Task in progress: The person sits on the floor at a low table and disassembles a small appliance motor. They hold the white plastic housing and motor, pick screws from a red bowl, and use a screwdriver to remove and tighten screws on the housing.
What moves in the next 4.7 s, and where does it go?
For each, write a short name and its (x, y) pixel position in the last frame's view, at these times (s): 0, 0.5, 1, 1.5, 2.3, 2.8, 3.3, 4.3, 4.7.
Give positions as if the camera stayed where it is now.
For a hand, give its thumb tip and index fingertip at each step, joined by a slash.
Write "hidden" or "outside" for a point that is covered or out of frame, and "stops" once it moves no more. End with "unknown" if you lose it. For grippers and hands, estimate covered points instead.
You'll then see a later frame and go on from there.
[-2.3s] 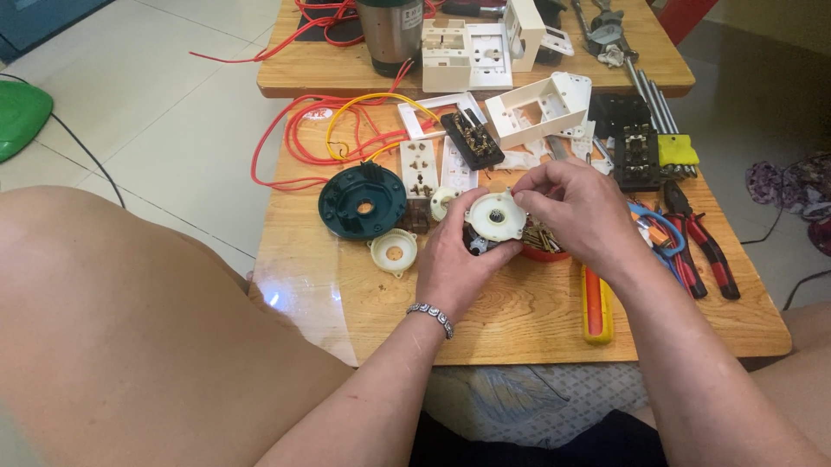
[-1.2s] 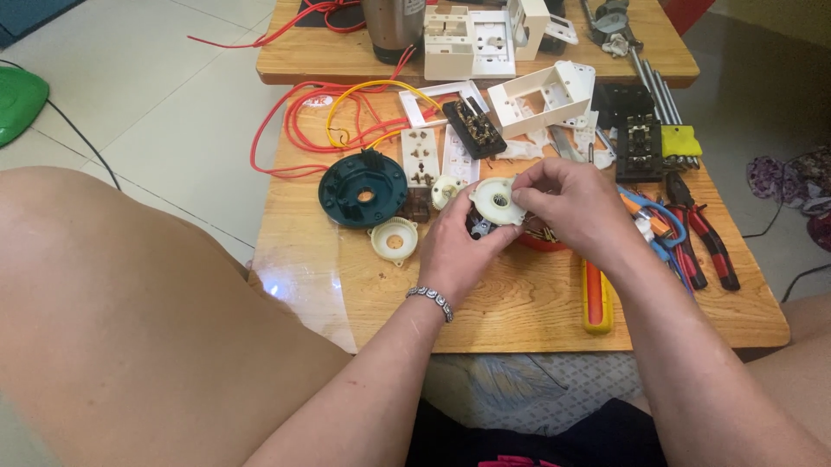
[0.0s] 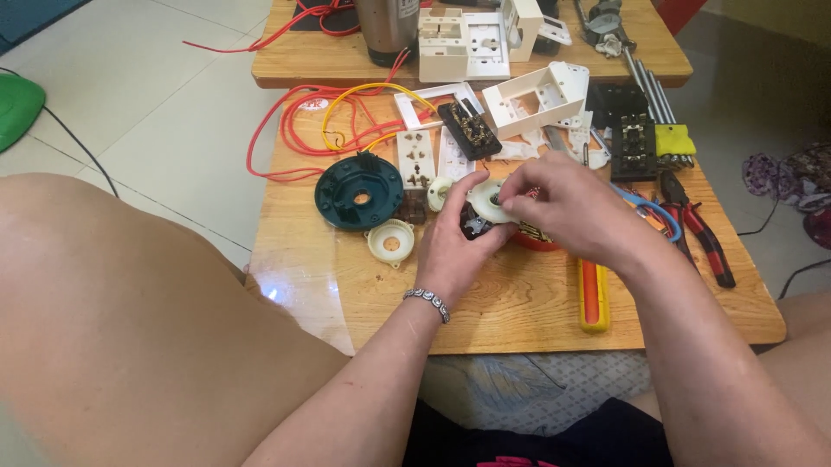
left hand: (519, 227)/(488, 174) (520, 228)/(492, 172) (515, 228)/(478, 167) stops
right hand: (514, 205)/(507, 205) (526, 198)/(513, 202) (572, 190)/(564, 183) (555, 198)/(532, 195) (575, 185)/(549, 178) (578, 187)/(545, 180) (577, 187)/(546, 180) (574, 193)/(539, 190) (586, 189)/(556, 185)

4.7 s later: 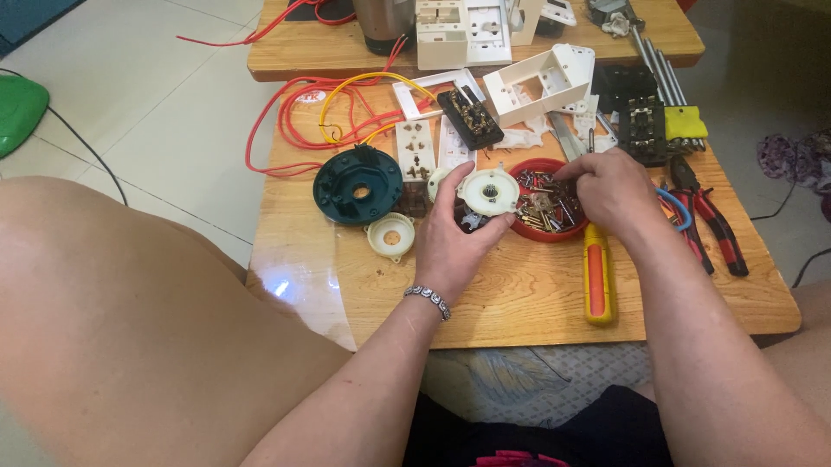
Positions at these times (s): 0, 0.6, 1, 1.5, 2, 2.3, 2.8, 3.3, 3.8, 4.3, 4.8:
small metal screw: hidden hidden hidden hidden hidden hidden hidden hidden hidden (528, 172) (509, 179)
left hand: (516, 218)/(474, 160) (515, 217)/(472, 160) (516, 218)/(471, 162) (516, 217)/(471, 162) (514, 219)/(470, 162) (514, 217)/(470, 162) (514, 219)/(470, 164) (515, 216)/(470, 163) (515, 218)/(471, 164) (517, 226)/(478, 170) (520, 228)/(484, 177)
right hand: (590, 182)/(559, 178) (561, 187)/(524, 188) (557, 187)/(518, 194) (547, 191)/(517, 195) (557, 189)/(530, 185) (549, 191)/(519, 194) (559, 188)/(521, 193) (544, 195)/(517, 198) (512, 194)/(512, 193) (531, 169)/(528, 173) (522, 189)/(518, 185)

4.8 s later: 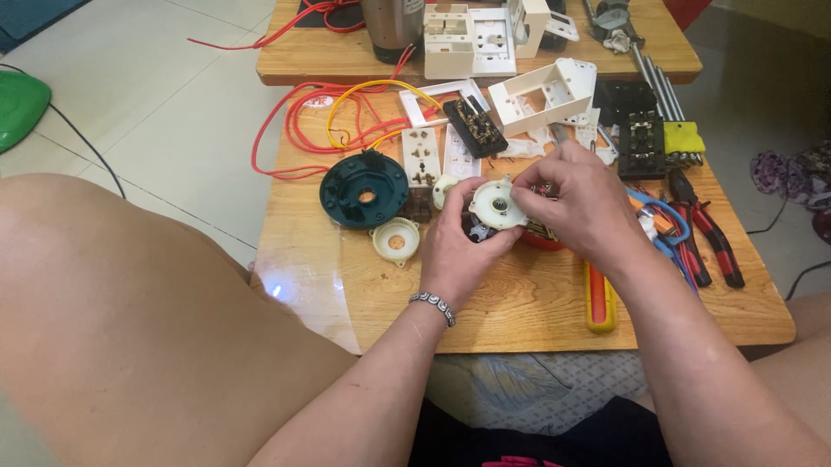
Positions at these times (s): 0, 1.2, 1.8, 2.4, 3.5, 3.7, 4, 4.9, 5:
right hand: (525, 196)/(520, 192) (523, 193)/(524, 182) (519, 189)/(522, 180) (509, 184)/(517, 173) (538, 191)/(507, 190) (549, 182)/(515, 184) (532, 201)/(524, 201) (508, 213)/(512, 216) (506, 214)/(511, 216)

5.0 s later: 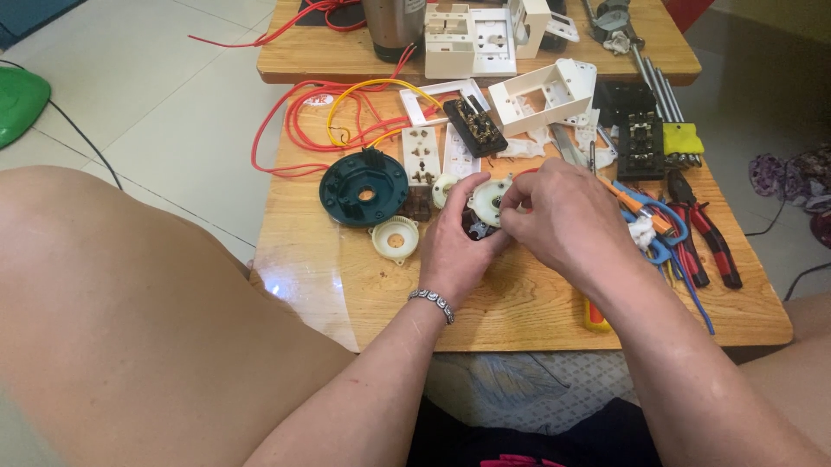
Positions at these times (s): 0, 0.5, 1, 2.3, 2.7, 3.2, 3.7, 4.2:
right hand: (507, 212)/(512, 214) (502, 214)/(512, 219) (507, 221)/(518, 227) (508, 223)/(508, 219) (513, 222)/(509, 221) (516, 225)/(508, 225) (521, 214)/(507, 224) (527, 219)/(510, 226)

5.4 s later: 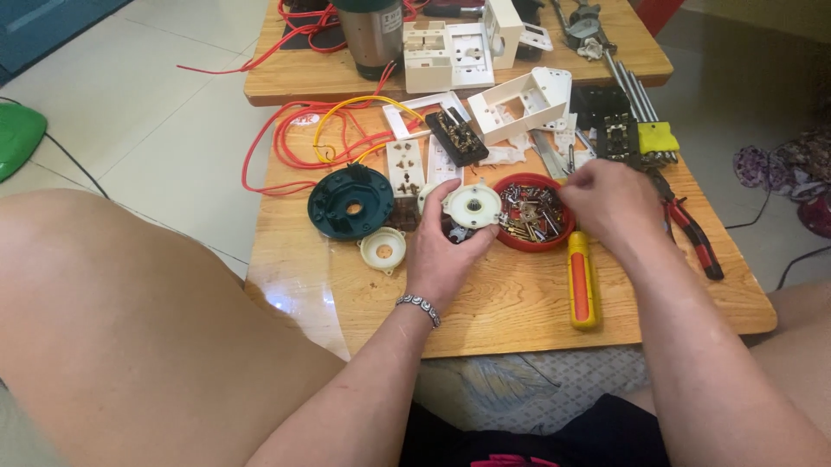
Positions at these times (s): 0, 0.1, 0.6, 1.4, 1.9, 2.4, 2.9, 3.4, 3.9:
motor with white plastic housing: (469, 211) (466, 209) (461, 195) (469, 205) (473, 205) (498, 213) (475, 202) (469, 207) (472, 221)
slim orange screwdriver: hidden hidden hidden hidden hidden hidden (615, 206) (611, 160) (591, 123)
left hand: (499, 229)/(460, 179) (500, 227)/(458, 180) (495, 209)/(448, 156) (497, 226)/(459, 174) (504, 220)/(462, 169) (523, 224)/(487, 172) (501, 221)/(460, 172) (494, 226)/(457, 176) (492, 243)/(463, 192)
right hand: (572, 200)/(571, 196) (551, 206)/(548, 202) (574, 203)/(573, 208) (604, 196)/(605, 214) (563, 217)/(564, 214) (557, 211)/(559, 203) (643, 203)/(655, 208) (618, 180)/(630, 182) (579, 133)/(572, 109)

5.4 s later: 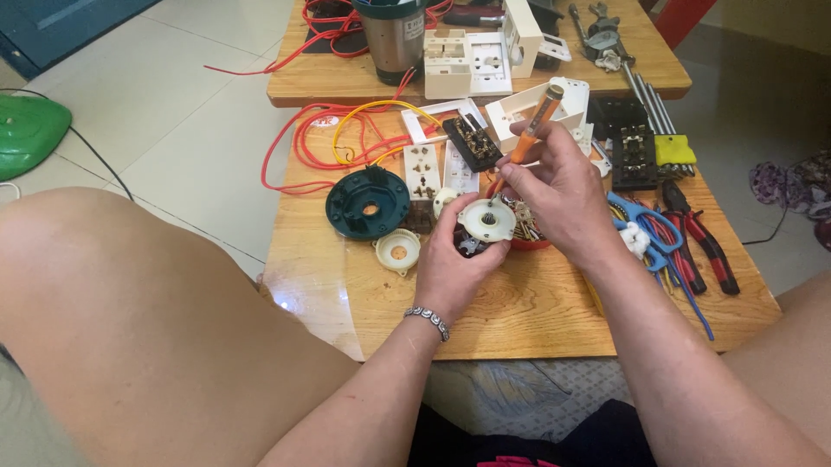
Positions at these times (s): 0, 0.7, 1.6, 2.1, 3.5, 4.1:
right hand: (511, 169)/(516, 127) (510, 169)/(519, 136) (515, 180)/(508, 157) (504, 179)/(516, 157) (496, 186)/(499, 165) (499, 184)/(505, 172)

